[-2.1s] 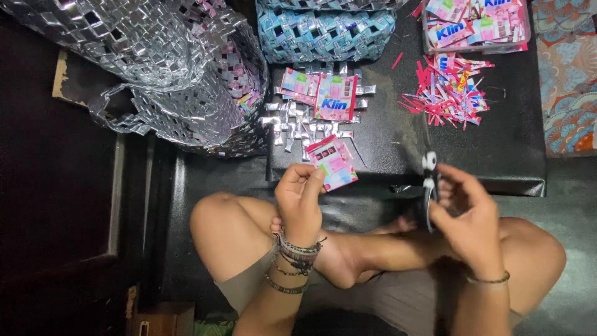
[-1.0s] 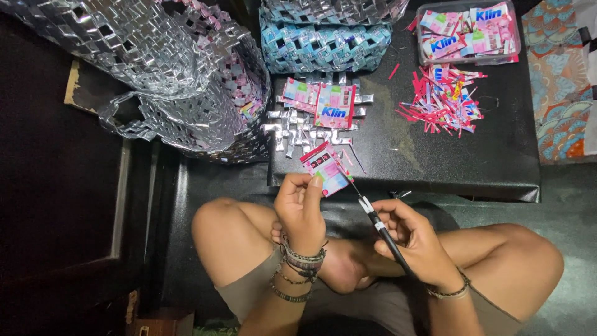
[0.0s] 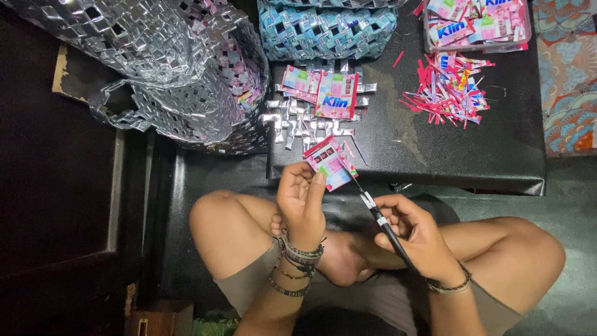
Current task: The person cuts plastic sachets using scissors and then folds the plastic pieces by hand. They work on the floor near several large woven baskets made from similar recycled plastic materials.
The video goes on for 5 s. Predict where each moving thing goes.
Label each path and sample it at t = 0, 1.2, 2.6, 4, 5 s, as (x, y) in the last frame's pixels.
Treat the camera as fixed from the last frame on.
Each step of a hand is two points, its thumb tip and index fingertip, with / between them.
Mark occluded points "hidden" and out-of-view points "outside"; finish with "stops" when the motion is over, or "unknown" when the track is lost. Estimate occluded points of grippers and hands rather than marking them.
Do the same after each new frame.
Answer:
black and white scissors: (369, 202) (381, 197) (373, 191) stops
pink Klin sachet: (329, 162) (345, 158) (345, 152) (347, 160) (348, 167)
small pink and green sachet piece: (334, 172) (319, 172) (309, 124) stops
left hand: (321, 178)/(315, 168) (340, 174)/(336, 171) (340, 150)/(333, 173) (343, 160)/(343, 176) (341, 149)/(344, 159)
right hand: (374, 243)/(372, 207) (388, 237)/(384, 203) (374, 229)/(376, 199) stops

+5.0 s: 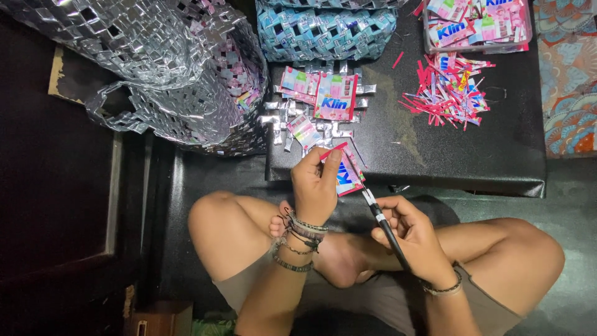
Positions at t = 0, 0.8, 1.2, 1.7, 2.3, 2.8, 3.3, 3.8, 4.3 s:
black and white scissors: (370, 198) (376, 181) (380, 165) (411, 145) stops
pink Klin sachet: (345, 171) (355, 159) (353, 144) (346, 147) (356, 186) (359, 190) (356, 180) (349, 173) (360, 179)
left hand: (338, 153)/(341, 163) (347, 137)/(353, 155) (342, 121)/(348, 135) (343, 143)/(339, 141) (366, 184)/(352, 197) (364, 185)/(350, 198) (366, 185)/(365, 189) (356, 174)/(367, 170) (367, 185)/(377, 195)
right hand: (373, 235)/(374, 206) (377, 210)/(378, 188) (379, 195)/(386, 172) (416, 183)/(431, 158) (368, 193)/(368, 183) (362, 200)/(365, 215) (364, 189)/(358, 209) (383, 204)/(371, 191) (417, 183)/(431, 154)

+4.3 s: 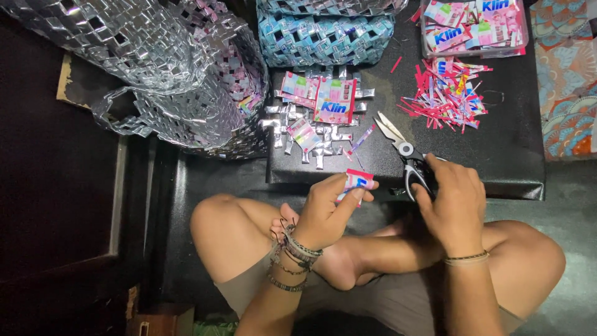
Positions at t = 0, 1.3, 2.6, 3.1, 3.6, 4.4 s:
black and white scissors: (406, 149) (393, 217) (423, 161) (411, 155) (408, 159) (408, 159)
pink Klin sachet: (357, 184) (353, 203) (346, 175) (335, 178) (357, 199) (353, 194)
left hand: (364, 190)/(374, 200) (350, 215)/(361, 211) (349, 185)/(361, 177) (345, 195)/(348, 166) (350, 201)/(361, 209) (359, 229)/(369, 189)
right hand: (416, 188)/(429, 159) (414, 260)/(399, 217) (423, 197)/(432, 164) (427, 185)/(435, 158) (372, 200)/(370, 195) (368, 208)/(362, 209)

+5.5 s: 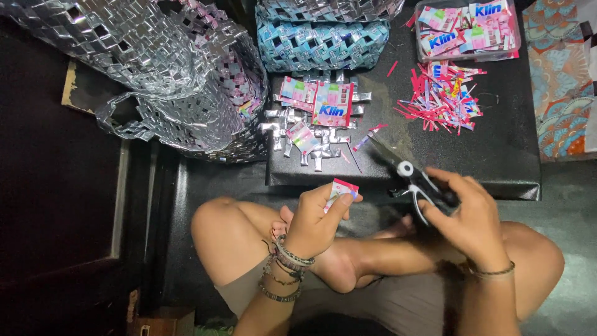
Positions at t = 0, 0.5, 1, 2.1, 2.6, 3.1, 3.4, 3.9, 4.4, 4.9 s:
black and white scissors: (406, 170) (385, 214) (382, 215) (384, 208) (400, 183) (414, 154) (410, 150) stops
pink Klin sachet: (342, 194) (341, 200) (343, 203) (346, 195) (346, 177) (338, 185) (344, 187) (356, 212) (355, 191) (330, 158)
left hand: (349, 198)/(357, 198) (347, 207)/(355, 208) (349, 209)/(353, 212) (351, 202)/(356, 205) (351, 183)/(356, 184) (336, 188)/(353, 178) (343, 189)/(364, 181) (355, 207)/(373, 214) (336, 194)/(345, 181) (322, 163)/(319, 173)
right hand: (427, 208)/(430, 173) (404, 258)/(393, 216) (402, 255)/(391, 216) (403, 244)/(393, 212) (410, 219)/(410, 190) (434, 185)/(436, 158) (404, 192)/(402, 173) (389, 187)/(358, 206) (367, 180)/(363, 186) (346, 160)/(354, 161)

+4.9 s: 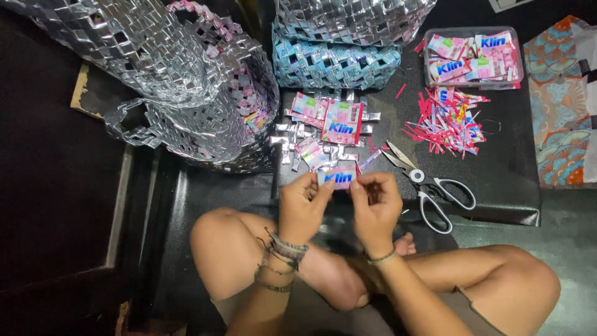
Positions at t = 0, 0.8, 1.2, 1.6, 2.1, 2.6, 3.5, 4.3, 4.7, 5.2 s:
pink Klin sachet: (337, 177) (309, 97) (307, 102) (311, 107) stops
pink Klin sachet: (342, 122) (342, 122) (342, 122) (344, 113) (343, 113) (347, 133) (351, 146) (346, 146) (346, 152) (335, 150)
left hand: (330, 182)/(327, 192) (306, 115)/(303, 107) (308, 119)/(304, 111) (312, 129)/(307, 120) (322, 151)/(312, 134) (326, 156)/(312, 134) (340, 149)/(338, 162) (335, 150)/(334, 159) (334, 160)/(333, 165) (325, 159)/(324, 161)
right hand: (354, 181)/(362, 182) (317, 113)/(317, 103) (324, 120)/(325, 103) (341, 138)/(347, 115) (348, 137)/(346, 123) (361, 149)/(358, 146) (364, 159)/(362, 157) (361, 155)/(369, 134) (363, 159)/(372, 137) (356, 164)/(355, 155)

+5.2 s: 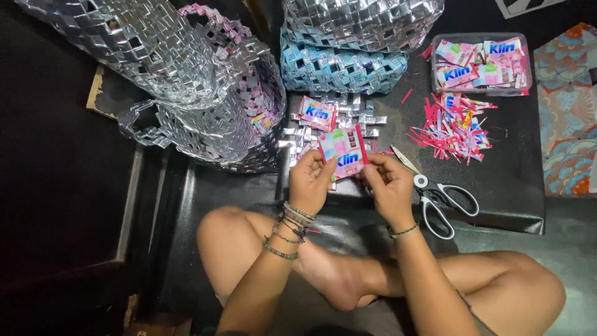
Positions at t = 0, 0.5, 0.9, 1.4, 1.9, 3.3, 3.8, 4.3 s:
black and white scissors: (421, 181) (421, 181) (421, 181) (421, 181) (421, 181) (422, 182) (438, 194) (391, 228)
pink Klin sachet: (343, 152) (302, 133) (318, 141) (361, 172) (360, 194) (347, 189) (348, 190) (340, 187)
left hand: (333, 161)/(332, 163) (297, 144)/(297, 146) (316, 153)/(313, 160) (348, 176)/(343, 184) (357, 195)/(353, 189) (347, 198)/(343, 186) (345, 189)/(346, 186) (336, 189)/(336, 188)
right hand: (364, 167)/(363, 158) (361, 170)/(363, 165) (359, 172)/(370, 147) (391, 180)/(389, 175) (384, 205)/(387, 201) (437, 221)/(452, 187) (436, 238)/(449, 199) (391, 267)/(390, 232)

